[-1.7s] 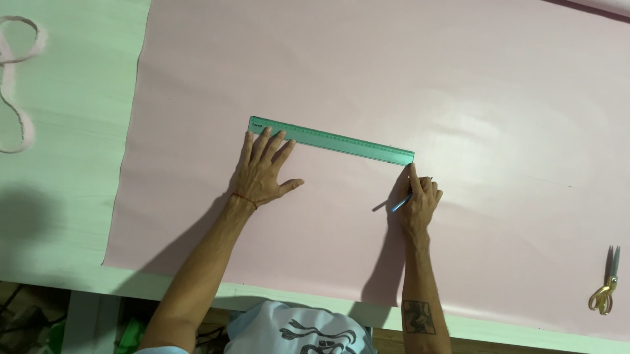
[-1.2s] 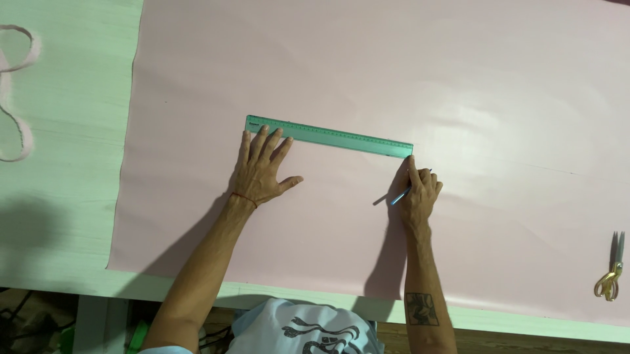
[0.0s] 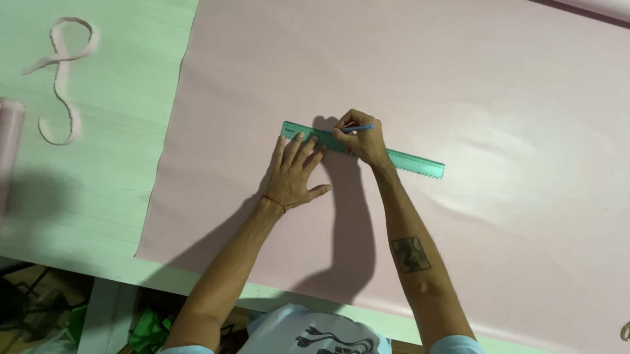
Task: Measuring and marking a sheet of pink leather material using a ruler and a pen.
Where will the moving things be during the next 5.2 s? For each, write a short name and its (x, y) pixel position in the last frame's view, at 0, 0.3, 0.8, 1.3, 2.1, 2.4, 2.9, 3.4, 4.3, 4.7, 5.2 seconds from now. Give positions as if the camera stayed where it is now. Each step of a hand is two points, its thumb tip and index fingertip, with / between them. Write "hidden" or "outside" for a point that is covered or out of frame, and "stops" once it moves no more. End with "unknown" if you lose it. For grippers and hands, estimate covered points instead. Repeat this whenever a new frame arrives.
green transparent ruler: (363, 149) (361, 148) (355, 151) (345, 160) (303, 147) (300, 144) (297, 147) (297, 147) (303, 146) (302, 146) (296, 143)
blue ballpoint pen: (353, 129) (350, 126) (434, 152) (510, 223) (387, 199) (384, 203) (380, 209) (380, 209) (248, 111) (246, 114) (410, 149)
left hand: (331, 190)/(320, 152) (330, 190)/(319, 149) (324, 188)/(314, 148) (311, 195)/(302, 155) (273, 186)/(259, 150) (270, 183)/(256, 144) (267, 185)/(255, 147) (267, 184)/(255, 146) (268, 185)/(256, 150) (267, 186)/(256, 150) (270, 183)/(257, 143)
right hand: (334, 128)/(340, 128) (332, 127)/(338, 127) (413, 152)/(418, 151) (504, 201)/(496, 194) (390, 182)/(387, 164) (389, 182)/(386, 166) (386, 192)/(382, 173) (384, 190)/(382, 172) (231, 113)/(240, 109) (227, 116)/(238, 113) (386, 150)/(394, 148)

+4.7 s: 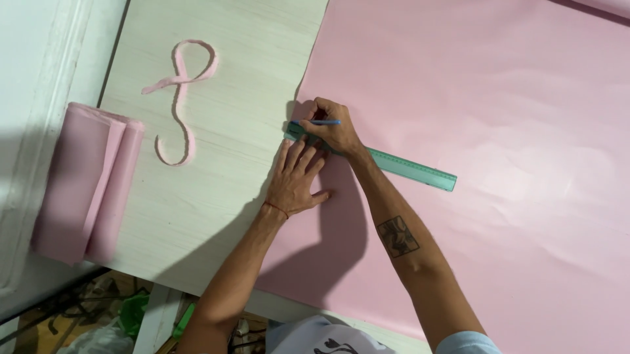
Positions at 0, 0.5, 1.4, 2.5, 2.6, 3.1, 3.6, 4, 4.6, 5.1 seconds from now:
green transparent ruler: (371, 157) (369, 155) (360, 212) (384, 243) (394, 237) (544, 264) (576, 265) (606, 264) (611, 284) (629, 285)
blue ballpoint pen: (321, 122) (481, 170) (445, 216) (462, 317) (479, 333) outside outside outside outside outside
left hand: (332, 194)/(322, 156) (339, 193)/(329, 152) (329, 243)/(320, 207) (325, 273)/(322, 257) (337, 272)/(332, 259) (484, 273)/(480, 262) (535, 259)/(525, 245) (562, 269)/(565, 248) (570, 298)/(565, 279) (591, 297)/(590, 277)
right hand: (301, 122)/(312, 120) (455, 168)/(464, 167) (437, 206)/(439, 202) (447, 326)/(442, 316) (469, 339)/(461, 335) outside (606, 321)/outside outside outside outside

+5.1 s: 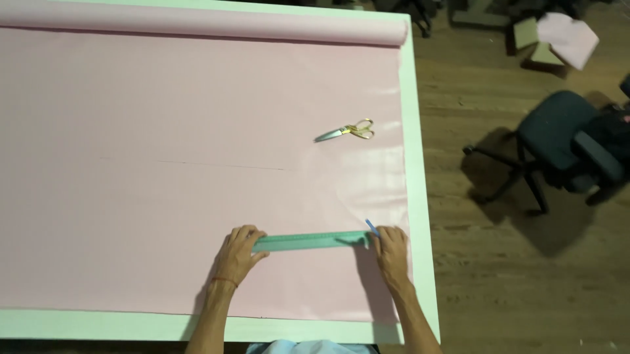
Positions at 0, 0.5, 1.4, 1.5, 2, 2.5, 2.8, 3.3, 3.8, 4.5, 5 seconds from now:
green transparent ruler: (313, 240) (325, 220) (322, 204) (322, 205) (324, 205) (326, 205) (331, 204) (341, 209) stops
blue ballpoint pen: (374, 230) (370, 255) (374, 241) (373, 241) (373, 242) (389, 235) (365, 206) (302, 190) (300, 191) (318, 176) (320, 176)
left hand: (268, 257)/(265, 238) (275, 232)/(272, 216) (286, 233)/(275, 205) (286, 233)/(275, 205) (286, 232)/(276, 206) (287, 233)/(277, 204) (293, 236)/(281, 206) (303, 245)/(295, 215) stops
right hand: (373, 237)/(368, 235) (370, 259)/(375, 242) (376, 244)/(381, 225) (376, 244)/(381, 225) (377, 244)/(382, 226) (388, 240)/(389, 228) (345, 203)/(348, 205) (281, 196)/(290, 192) (278, 194)/(289, 191) (299, 171)/(309, 174) (301, 171)/(312, 175)

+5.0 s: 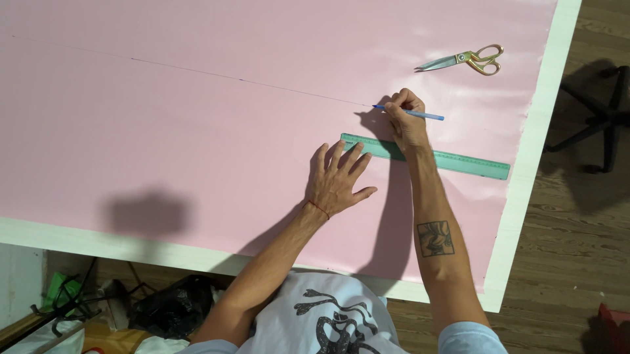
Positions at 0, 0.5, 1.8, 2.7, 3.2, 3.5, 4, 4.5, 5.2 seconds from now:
blue ballpoint pen: (409, 112) (410, 114) (401, 118) (377, 130) (376, 131) (376, 130) (376, 131) (390, 121) (458, 161)
right hand: (386, 103)/(399, 109) (387, 104)/(399, 111) (378, 111)/(389, 115) (351, 132)/(361, 130) (351, 133)/(360, 131) (351, 130)/(361, 129) (350, 133)/(361, 131) (369, 119)/(375, 120) (445, 161)/(448, 150)

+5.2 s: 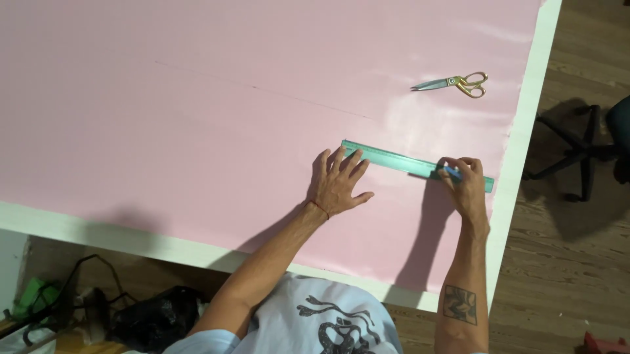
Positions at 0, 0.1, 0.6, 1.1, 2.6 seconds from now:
green transparent ruler: (417, 166) (415, 170) (387, 227) (367, 242) (373, 246)
blue ballpoint pen: (452, 172) (448, 181) (407, 253) (443, 291) (446, 296)
left hand: (371, 197)/(364, 162) (371, 198)/(364, 164) (341, 252)/(332, 216) (316, 246)/(306, 226) (311, 244)/(309, 232)
right hand: (440, 172)/(443, 162) (433, 187)/(442, 169) (406, 242)/(412, 229) (424, 277)/(449, 270) (433, 276)/(450, 273)

